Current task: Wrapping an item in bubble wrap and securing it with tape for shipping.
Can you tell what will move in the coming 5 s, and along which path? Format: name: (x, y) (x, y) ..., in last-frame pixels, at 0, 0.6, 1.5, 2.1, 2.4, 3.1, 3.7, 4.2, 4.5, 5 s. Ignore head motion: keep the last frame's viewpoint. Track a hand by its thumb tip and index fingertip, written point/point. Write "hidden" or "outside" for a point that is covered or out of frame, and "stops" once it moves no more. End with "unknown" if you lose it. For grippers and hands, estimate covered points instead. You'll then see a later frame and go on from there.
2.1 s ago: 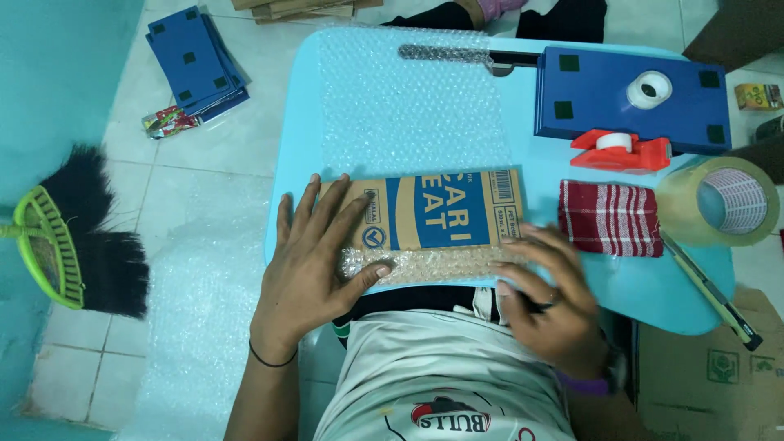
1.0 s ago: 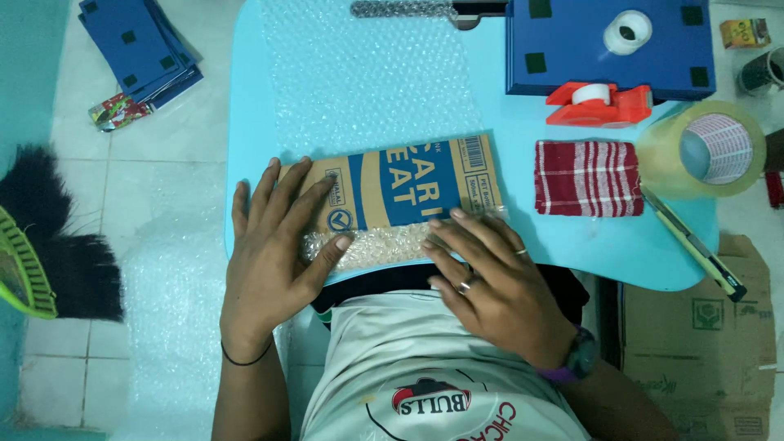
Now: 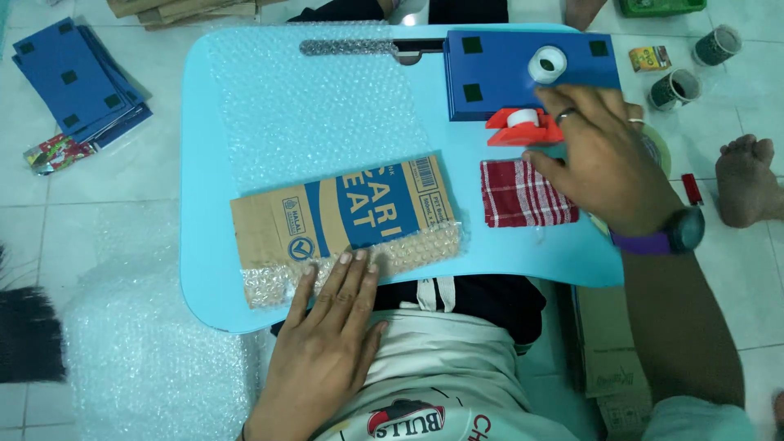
red tape dispenser: (527, 126) (426, 283) (389, 270) (381, 286) (385, 284) (385, 285) (404, 286) (421, 302) (416, 294) (415, 304)
left hand: (387, 324)/(375, 265) (412, 359)/(345, 241) (391, 308)/(363, 249) (372, 313)/(347, 261) (375, 311)/(349, 258) (371, 310)/(348, 258) (391, 318)/(374, 264) (408, 340)/(417, 305) (395, 312)/(414, 301) (393, 328)/(400, 308)
right hand: (526, 159)/(541, 88) (432, 311)/(426, 239) (467, 334)/(472, 332) (594, 267)/(599, 266) (599, 261)/(602, 248) (535, 252)/(550, 249) (561, 257)/(573, 236) (444, 334)/(441, 287) (461, 331)/(470, 321) (481, 333)/(491, 318)

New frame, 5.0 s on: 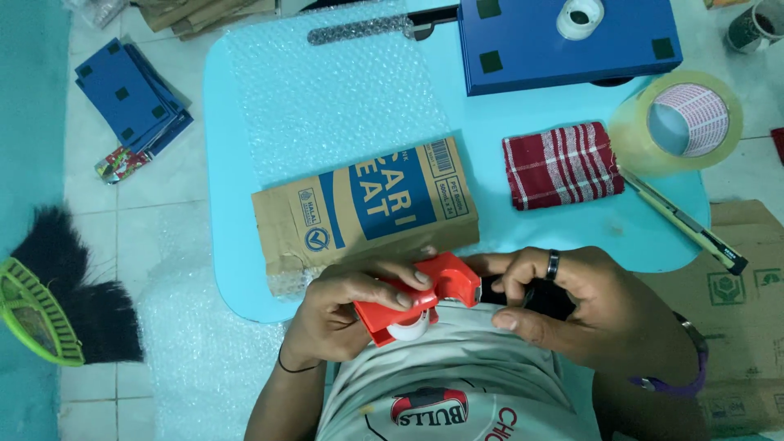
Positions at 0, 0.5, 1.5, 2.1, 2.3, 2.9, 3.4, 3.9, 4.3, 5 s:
brown and blue cardboard package: (365, 211) (365, 211) (365, 211) (365, 211) (365, 211) (368, 220) (362, 218) (364, 222) (359, 225) (357, 225)
clear bubble wrap sheet: (341, 113) (341, 113) (341, 113) (341, 113) (341, 113) (339, 114) (337, 122) (341, 130) (335, 129) (334, 133)
red tape dispenser: (416, 298) (422, 307) (465, 326) (544, 318) (647, 271) (666, 222) (626, 234) (493, 280) stops
left hand: (402, 320)/(404, 301) (400, 336)/(395, 305) (389, 333)/(384, 304) (434, 342)/(413, 259) (448, 324)/(433, 238) (379, 262)/(366, 247) (364, 249)/(355, 245) (352, 247)/(350, 237) (337, 244)/(333, 217) (314, 234)/(322, 227)
right hand: (499, 325)/(511, 309) (491, 321)/(505, 315) (480, 326)/(487, 316) (500, 357)/(554, 284) (580, 296)/(612, 262) (651, 265)/(721, 223) (709, 255)/(724, 221) (486, 295)/(464, 275) (384, 245)/(407, 246) (361, 250)/(382, 251)

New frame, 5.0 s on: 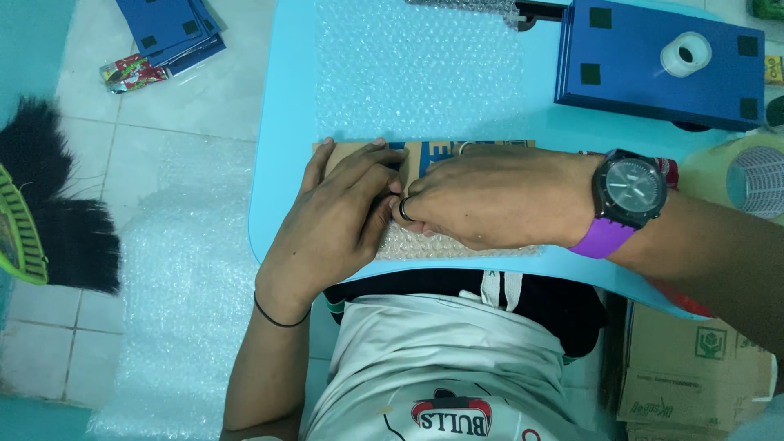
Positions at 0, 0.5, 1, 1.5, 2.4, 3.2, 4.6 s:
brown and blue cardboard package: (424, 201) (423, 199) (424, 199) (426, 200) (429, 201) (433, 201) (416, 238)
clear bubble wrap sheet: (419, 98) (420, 97) (421, 96) (421, 98) (424, 99) (429, 94) (408, 136)
left hand: (388, 199)/(396, 194) (390, 199)/(395, 198) (389, 201)/(396, 192) (388, 202)/(399, 195) (394, 198)/(396, 199) (395, 202)/(401, 199) (348, 273)/(350, 235)
right hand: (425, 229)/(450, 234) (431, 223)/(446, 230) (430, 238)/(428, 219) (429, 234)/(432, 202) (424, 221)/(433, 169) (427, 218)/(437, 165) (492, 250)/(491, 188)

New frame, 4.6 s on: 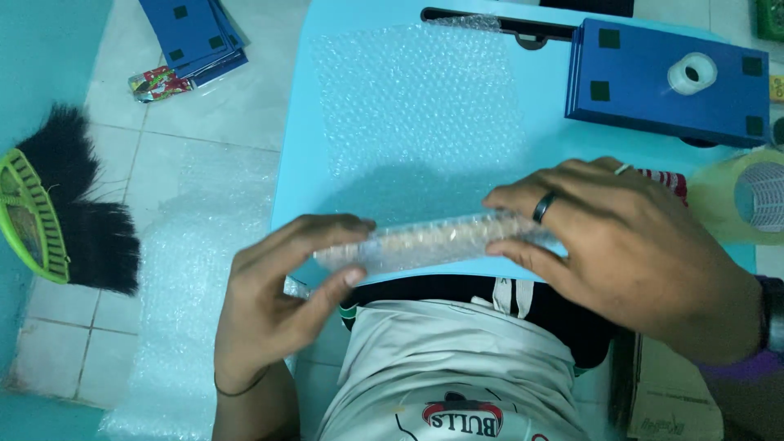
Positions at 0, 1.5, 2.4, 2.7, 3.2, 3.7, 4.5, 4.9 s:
brown and blue cardboard package: (429, 243) (438, 255) (444, 255) (445, 253) (447, 261) (439, 238) (399, 151) (406, 178)
clear bubble wrap sheet: (423, 147) (433, 183) (438, 182) (441, 180) (445, 188) (428, 184) (399, 154) (407, 182)
left hand: (365, 273)/(367, 238) (453, 146)/(476, 90) (447, 141)/(467, 89) (450, 141)/(471, 79) (430, 89)/(437, 19) (233, 271)/(277, 149) (288, 182)/(301, 157) (309, 228)/(288, 173)
right hand: (500, 256)/(500, 197) (453, 228)/(473, 197) (448, 221)/(456, 200) (448, 220)/(445, 185) (439, 321)/(417, 281) (475, 279)/(428, 234) (397, 114)/(368, 93) (399, 147)/(390, 128)

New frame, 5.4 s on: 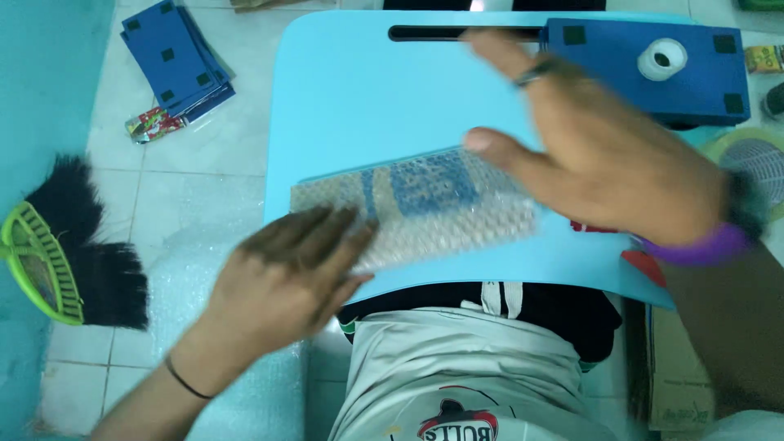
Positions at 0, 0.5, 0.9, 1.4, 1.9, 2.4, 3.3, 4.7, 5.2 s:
brown and blue cardboard package: (414, 214) (401, 133) (443, 204) (460, 206) (453, 210) (449, 211) (453, 218) (474, 216) (469, 207)
clear bubble wrap sheet: (414, 214) (403, 134) (442, 204) (458, 206) (451, 210) (447, 210) (451, 217) (471, 216) (468, 206)
red tape dispenser: (649, 269) (649, 269) (649, 269) (649, 269) (649, 269) (649, 269) (649, 269) (666, 272) (493, 240)
left hand: (374, 280)/(373, 226) (370, 159)/(376, 74) (451, 263)/(423, 170) (476, 268)/(456, 195) (485, 319)/(475, 228) (463, 301)/(410, 225) (570, 386)/(523, 272) (535, 305)/(553, 157) (500, 275)/(507, 201)
right hand: (472, 149)/(474, 39) (511, 217)/(533, 156) (514, 225)/(536, 166) (514, 204)/(523, 199) (527, 210)/(540, 195) (481, 279)/(474, 225) (496, 240)/(498, 188) (661, 316)/(726, 248) (500, 272)/(508, 206)

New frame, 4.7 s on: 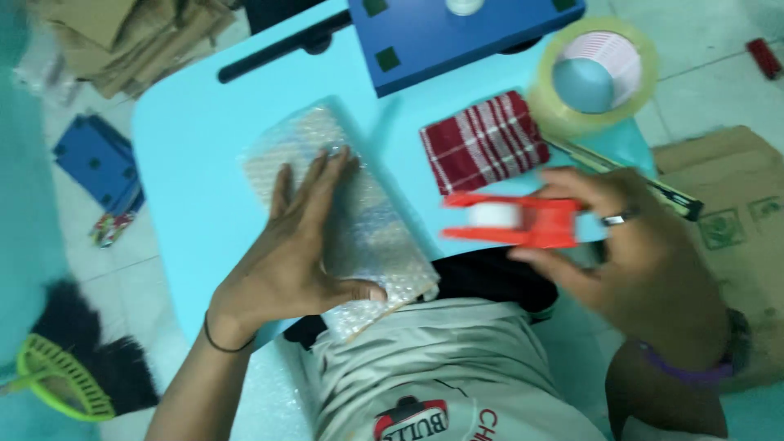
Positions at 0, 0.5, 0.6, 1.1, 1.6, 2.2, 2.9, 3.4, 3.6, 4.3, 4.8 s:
red tape dispenser: (510, 220) (336, 250) (331, 257) (321, 256) (316, 275) (321, 290) (328, 305) (214, 306) (187, 264) (192, 251) (192, 251)
left hand: (384, 301)/(348, 154) (341, 284)/(321, 213) (333, 282)/(316, 226) (308, 281)/(302, 243) (309, 307)/(284, 264) (323, 326)/(282, 277) (339, 337)/(316, 307) (229, 341)/(148, 308) (210, 269)/(144, 237) (331, 276)/(300, 224) (325, 276)/(254, 214)
right hand: (527, 263)/(553, 177) (361, 275)/(334, 214) (360, 289)/(342, 231) (345, 280)/(355, 257) (387, 291)/(406, 275) (374, 289)/(400, 286) (375, 299)/(395, 298) (405, 239)/(390, 235) (406, 180)/(412, 198) (355, 179)/(375, 183) (356, 181)/(397, 183)

